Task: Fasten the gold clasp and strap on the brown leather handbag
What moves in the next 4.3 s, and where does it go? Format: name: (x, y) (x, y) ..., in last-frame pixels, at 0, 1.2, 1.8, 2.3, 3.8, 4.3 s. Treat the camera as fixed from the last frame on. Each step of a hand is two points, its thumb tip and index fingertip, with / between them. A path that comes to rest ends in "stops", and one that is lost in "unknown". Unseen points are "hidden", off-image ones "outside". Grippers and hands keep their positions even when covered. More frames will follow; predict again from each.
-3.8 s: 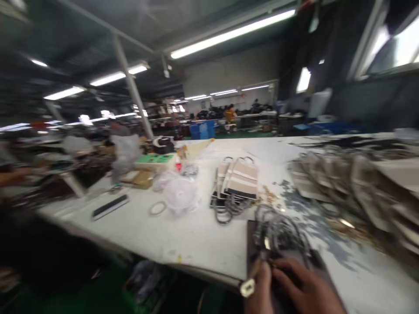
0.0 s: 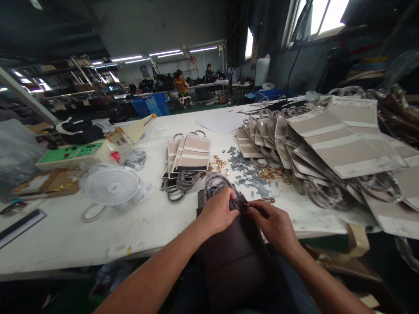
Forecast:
brown leather handbag: (230, 244) (233, 251) (235, 250) (235, 249) (229, 233) (228, 230)
left hand: (235, 212)/(234, 200) (238, 212)/(236, 211) (240, 212)/(240, 213) (241, 209)/(238, 211) (206, 233)/(192, 218) (205, 224)/(199, 211)
right hand: (251, 208)/(247, 205) (251, 211)/(249, 216) (249, 212)/(249, 219) (252, 213)/(245, 207) (255, 185)/(255, 189) (227, 174)/(226, 173)

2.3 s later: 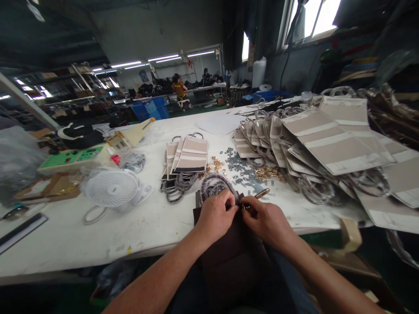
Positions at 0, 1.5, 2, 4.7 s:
brown leather handbag: (230, 246) (225, 230) (225, 228) (225, 235)
small gold clasp piece: hidden hidden (223, 173) (204, 257)
left hand: (235, 207)/(232, 208) (202, 231)/(189, 217) (202, 223)/(196, 211) (205, 264)/(208, 251)
right hand: (246, 211)/(240, 204) (250, 183)/(250, 188) (224, 175)/(223, 174) unknown

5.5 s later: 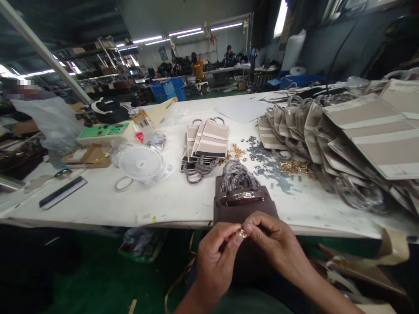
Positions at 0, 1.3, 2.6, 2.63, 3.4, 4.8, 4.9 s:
brown leather handbag: (245, 218) (247, 228) (254, 233) stops
small gold clasp piece: (242, 233) (257, 193) hidden hidden hidden hidden hidden
right hand: (246, 227)/(246, 235) (257, 199)/(254, 193) (257, 205)/(249, 201) (258, 205)/(249, 202) (251, 202)/(247, 201) (247, 202)/(245, 203) (248, 202)/(245, 203)

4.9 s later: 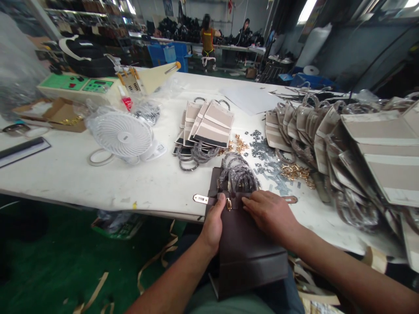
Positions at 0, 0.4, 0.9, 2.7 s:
brown leather handbag: (249, 234) (247, 234) (245, 242) hidden
right hand: (248, 205)/(244, 205) (249, 203)/(244, 206) (254, 213)/(248, 197) (229, 109)/(232, 111)

